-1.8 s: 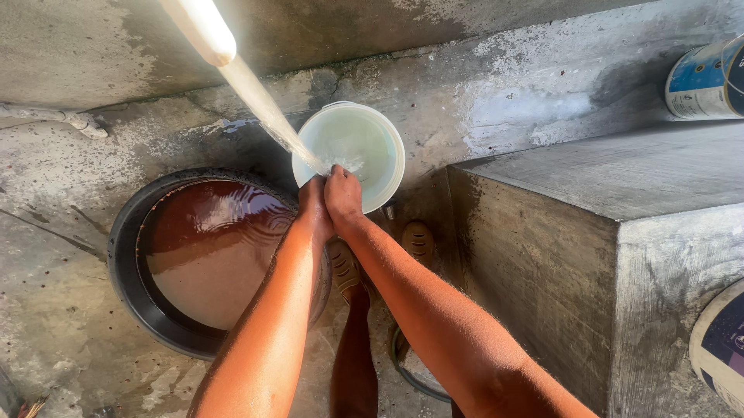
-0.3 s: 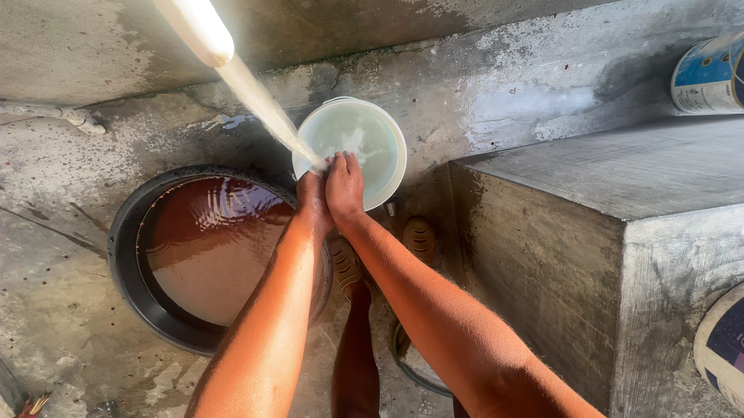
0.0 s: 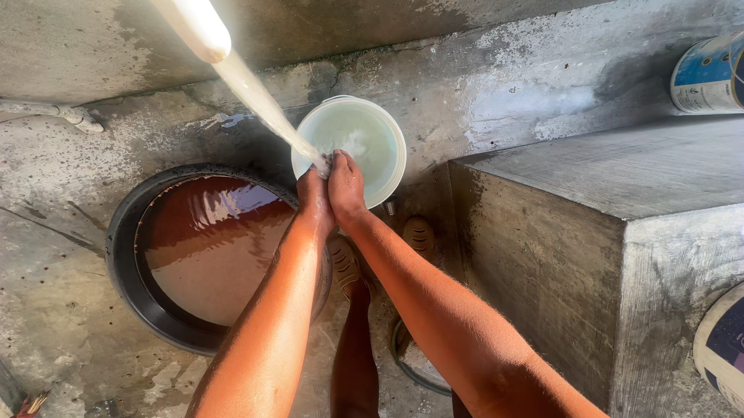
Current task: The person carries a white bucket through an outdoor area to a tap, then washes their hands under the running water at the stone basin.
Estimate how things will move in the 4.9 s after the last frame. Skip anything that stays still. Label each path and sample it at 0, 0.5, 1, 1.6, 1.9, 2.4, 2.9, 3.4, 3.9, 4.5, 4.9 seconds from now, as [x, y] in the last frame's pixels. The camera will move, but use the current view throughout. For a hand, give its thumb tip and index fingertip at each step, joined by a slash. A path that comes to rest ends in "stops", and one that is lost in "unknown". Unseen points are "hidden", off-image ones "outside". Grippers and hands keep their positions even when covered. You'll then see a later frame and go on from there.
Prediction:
left hand: [323, 161]/[332, 159] [313, 185]/[322, 190] [315, 203]/[322, 199] [229, 257]/[256, 234] [182, 288]/[219, 289] [156, 277]/[226, 214] [120, 245]/[199, 175] [147, 267]/[219, 199] [8, 276]/[106, 179] unknown
right hand: [340, 155]/[331, 152] [377, 174]/[369, 179] [376, 186]/[364, 176] [389, 291]/[360, 239] [426, 263]/[387, 214] [414, 247]/[374, 194] [403, 224]/[369, 178] [396, 267]/[371, 202] [383, 394]/[455, 73] unknown

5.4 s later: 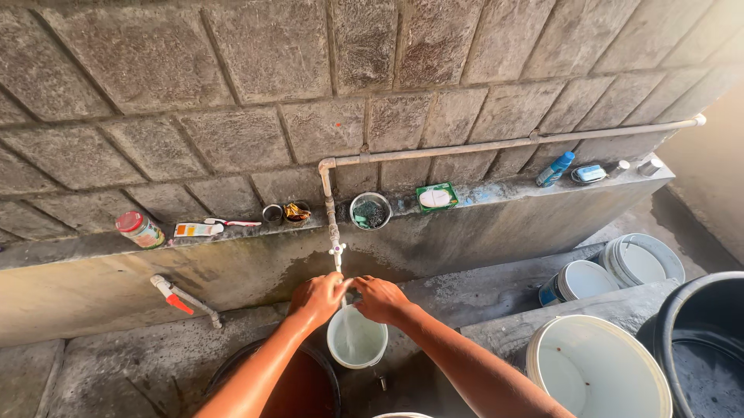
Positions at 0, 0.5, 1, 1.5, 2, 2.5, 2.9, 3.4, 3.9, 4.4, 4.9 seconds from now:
left hand: [345, 282]/[336, 283] [347, 255]/[338, 235] [349, 244]/[343, 241] [344, 253]/[328, 241] [344, 245]/[327, 237] [348, 240]/[327, 234] [344, 239]/[328, 234] [334, 239]/[331, 237] [335, 241]/[331, 236] [336, 235]/[339, 247] [346, 243]/[334, 231]
right hand: [354, 305]/[353, 283] [361, 301]/[365, 289] [354, 276]/[351, 273] [345, 292]/[342, 297] [346, 295]/[340, 295] [348, 287]/[339, 287] [352, 290]/[341, 290] [356, 298]/[352, 300] [355, 287]/[351, 288] [354, 285]/[349, 284] [364, 292]/[357, 289]

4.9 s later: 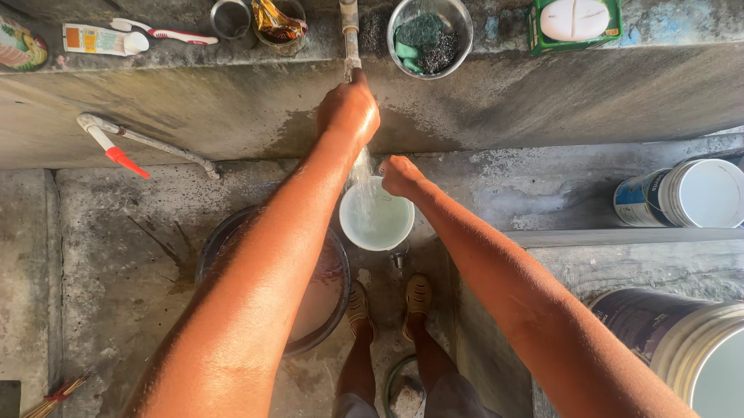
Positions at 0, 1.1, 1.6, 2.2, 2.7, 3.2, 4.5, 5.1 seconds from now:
left hand: [372, 100]/[352, 72] [364, 104]/[364, 109] [366, 106]/[365, 111] [378, 92]/[367, 109] [372, 85]/[369, 107] [371, 86]/[367, 106] [367, 87]/[363, 103] [368, 83]/[364, 99]
right hand: [393, 178]/[383, 171] [385, 167]/[374, 163] [376, 167]/[373, 165] [375, 161]/[373, 161] [373, 157]/[375, 160] [356, 151]/[362, 148] [361, 153]/[368, 155] [375, 159]/[377, 164]

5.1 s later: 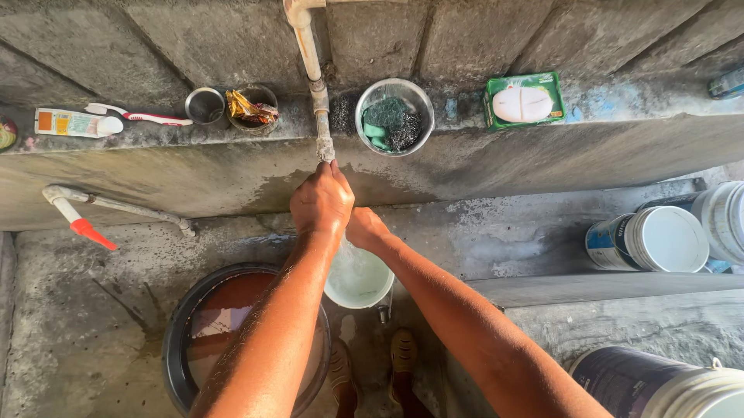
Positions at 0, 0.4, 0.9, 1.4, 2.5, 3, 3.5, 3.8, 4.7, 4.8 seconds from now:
right hand: [349, 226]/[351, 229] [345, 218]/[350, 220] [348, 226]/[347, 227] [355, 227]/[348, 226] [348, 229]/[349, 230] [344, 230]/[346, 230] [325, 231]/[327, 214] stops

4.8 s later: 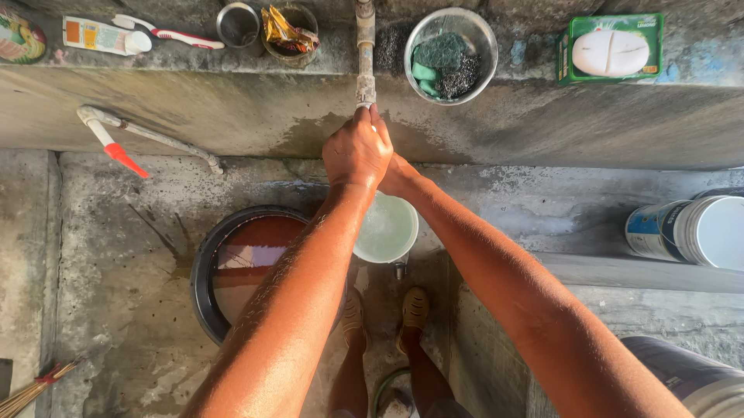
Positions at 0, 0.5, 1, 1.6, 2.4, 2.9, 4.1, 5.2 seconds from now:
left hand: [375, 110]/[370, 125] [375, 110]/[369, 125] [374, 110]/[369, 125] [376, 110]/[370, 122] [376, 111]/[370, 123] [385, 111]/[371, 125] [362, 192]/[367, 191] [360, 194]/[362, 188]
right hand: [354, 175]/[357, 159] [356, 177]/[360, 161] [363, 175]/[366, 162] [367, 175]/[370, 164] [361, 176]/[367, 163] [380, 178]/[379, 176] [380, 181]/[377, 186] [379, 185]/[377, 179]

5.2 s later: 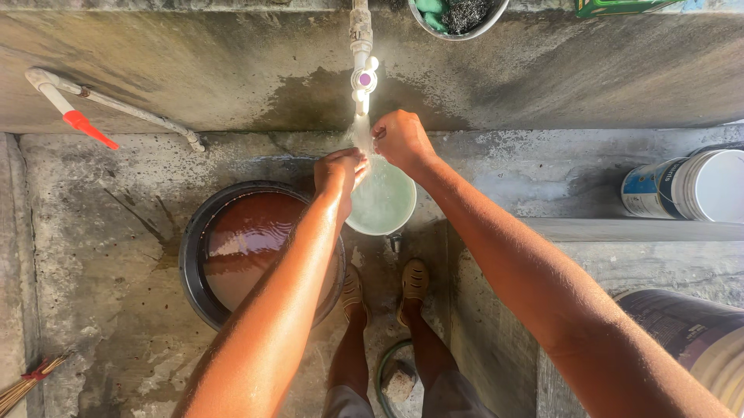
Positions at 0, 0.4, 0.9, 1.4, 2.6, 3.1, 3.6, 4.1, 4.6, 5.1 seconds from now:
small white bucket with wire handle: [378, 196] [378, 196] [378, 196] [378, 196] [378, 196] [373, 192] [377, 192] [374, 196] [391, 266] outside
white tap handle with purple cap: [365, 79] [365, 79] [365, 79] [374, 77] [383, 84] stops
left hand: [358, 156]/[359, 151] [356, 158]/[359, 152] [334, 143]/[333, 133] [386, 25]/[385, 84] [375, 175]/[370, 169] [372, 207]/[364, 200] [386, 214]/[381, 207] [366, 212]/[372, 208] [361, 248]/[382, 261] outside
right hand: [379, 145]/[376, 138] [375, 144]/[374, 141] [376, 146]/[375, 143] [370, 140]/[374, 140] [379, 158]/[375, 155] [425, 186]/[424, 195] [434, 193]/[426, 200] [376, 201]/[380, 206] [387, 266]/[400, 263] outside

